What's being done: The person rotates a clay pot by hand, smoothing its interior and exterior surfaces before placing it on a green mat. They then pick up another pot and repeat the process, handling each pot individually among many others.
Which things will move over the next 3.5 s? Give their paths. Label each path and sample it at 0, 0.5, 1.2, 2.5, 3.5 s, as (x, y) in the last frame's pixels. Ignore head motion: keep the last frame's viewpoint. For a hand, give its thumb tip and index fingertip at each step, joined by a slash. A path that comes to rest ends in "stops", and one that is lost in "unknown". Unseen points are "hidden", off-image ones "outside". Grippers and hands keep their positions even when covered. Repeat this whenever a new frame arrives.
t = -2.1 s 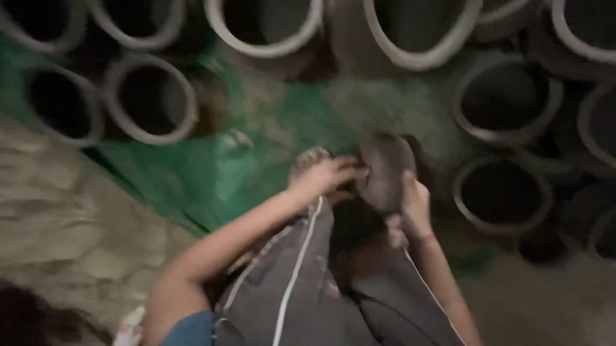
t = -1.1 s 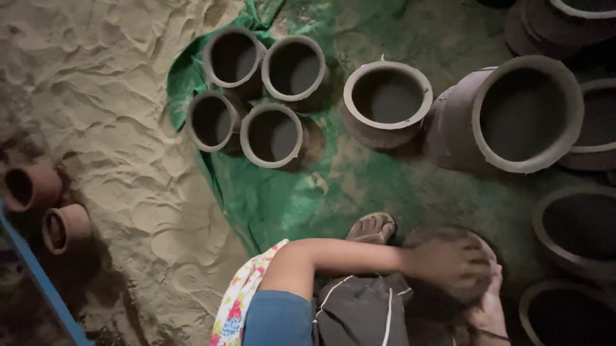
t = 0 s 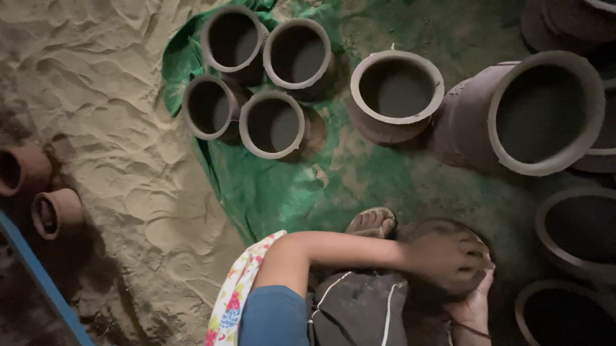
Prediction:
small clay pot: (445, 261) (446, 261) (451, 272) (453, 281) (441, 280)
ring-shaped scraping tool: (426, 230) (425, 227) hidden (464, 259) hidden
left hand: (476, 278)/(495, 268) (433, 228)/(441, 217) (456, 226)/(466, 218) (467, 270)/(481, 240) (431, 321)/(462, 306)
right hand: (488, 266)/(474, 247) (491, 268)/(458, 253) (486, 301)/(462, 289) (511, 337)/(440, 294) (485, 313)/(436, 286)

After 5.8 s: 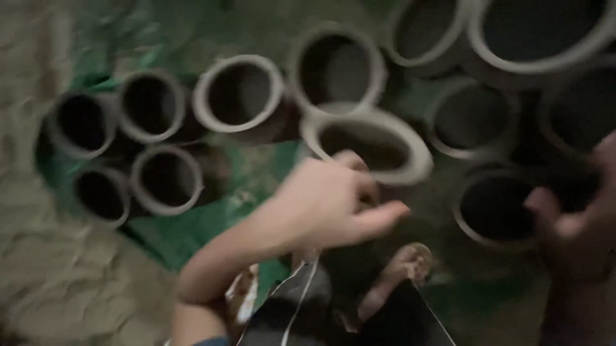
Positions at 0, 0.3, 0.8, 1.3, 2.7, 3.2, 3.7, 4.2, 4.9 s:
small clay pot: (366, 154) (373, 202) (357, 204) (364, 212) (349, 225) (356, 226) (367, 224) (359, 227) (361, 214)
left hand: (395, 213)/(366, 203) (392, 222)/(373, 223) (325, 194)/(319, 178) (386, 204)/(393, 200) (396, 256)/(388, 248) (335, 193)/(339, 187) (406, 252)/(408, 250) (329, 185)/(340, 186) (369, 180)/(376, 175)
right hand: (488, 231)/(515, 180) (385, 229)/(382, 213) (328, 236)/(337, 224) (335, 235)/(343, 232) (345, 251)/(350, 247) (326, 254)/(337, 249) (338, 238)/(335, 230) (383, 240)/(378, 248) (385, 204)/(381, 218)

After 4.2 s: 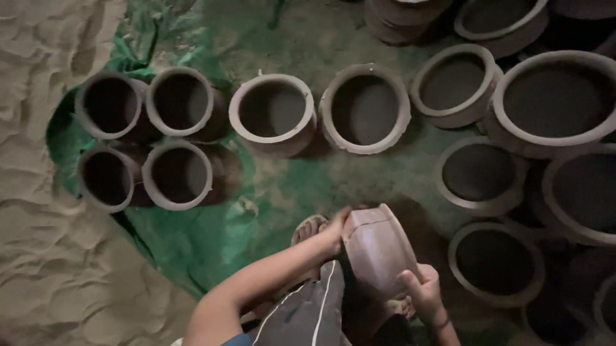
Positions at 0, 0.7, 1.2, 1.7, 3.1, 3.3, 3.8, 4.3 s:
small clay pot: (381, 250) (385, 237) (377, 235) (387, 245) (394, 230) (392, 238) (394, 229) (387, 227)
ring-shaped scraping tool: hidden hidden (375, 198) (408, 235) (337, 199) (353, 208) (407, 238) (413, 243)
left hand: (355, 203)/(364, 206) (402, 205)/(409, 201) (385, 208)/(381, 176) (411, 249)/(424, 218) (345, 205)/(342, 201) (362, 193)/(378, 200) (408, 252)/(416, 218) (414, 255)/(432, 231)
right hand: (406, 268)/(399, 274) (412, 232)/(404, 245) (398, 234)/(390, 249) (417, 240)/(386, 246) (422, 244)/(406, 251) (421, 280)/(411, 280) (423, 237)/(391, 244) (439, 241)/(394, 242)

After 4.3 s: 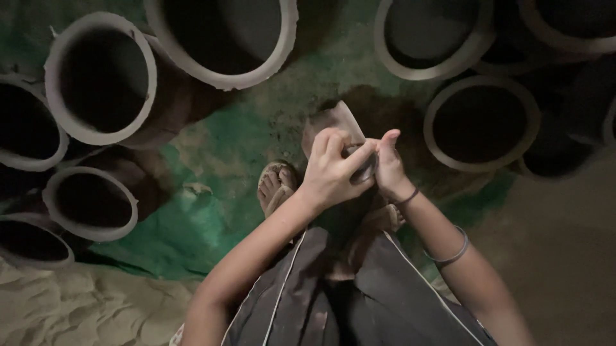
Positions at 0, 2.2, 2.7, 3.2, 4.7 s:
small clay pot: (337, 144) hidden hidden (373, 146) (361, 157)
left hand: (367, 172)/(372, 143) (348, 88)/(362, 70) unknown

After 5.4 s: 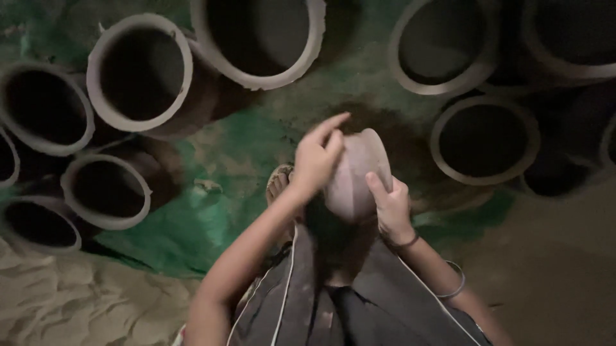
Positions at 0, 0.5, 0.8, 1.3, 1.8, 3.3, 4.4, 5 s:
small clay pot: (357, 177) (357, 160) (363, 155) (345, 171) (347, 177) (351, 166) (357, 182) (364, 186)
ring-shaped scraping tool: hidden (331, 130) (330, 164) (354, 166) hidden (334, 195) (310, 151) (356, 204)
left hand: (340, 135)/(348, 118) (336, 127)/(343, 103) (340, 182)/(342, 165) (369, 179)/(375, 161) (331, 146)/(333, 136) (345, 202)/(344, 181) (326, 159)/(311, 130) (364, 221)/(368, 182)
right hand: (372, 175)/(365, 175) (381, 160)/(367, 167) (391, 139)/(368, 140) (388, 152)/(360, 156) (385, 162)/(365, 160) (395, 145)/(361, 147) (394, 174)/(360, 171) (415, 159)/(352, 165)

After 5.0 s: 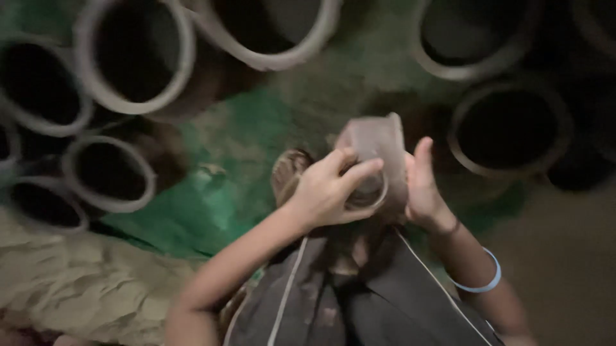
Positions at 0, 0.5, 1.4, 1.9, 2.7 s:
small clay pot: (373, 165) (392, 150) (355, 154) (365, 159) (369, 151)
ring-shaped scraping tool: (364, 185) (373, 190) (342, 150) (323, 126) (379, 184)
left hand: (372, 203)/(378, 161) (380, 204)/(397, 188) (322, 107)/(345, 112) (326, 126)/(322, 99) (393, 191)/(388, 150)
right hand: (431, 137)/(361, 142) (429, 124)/(392, 121) (379, 185)/(367, 185) (412, 159)/(363, 163) (433, 183)/(368, 156)

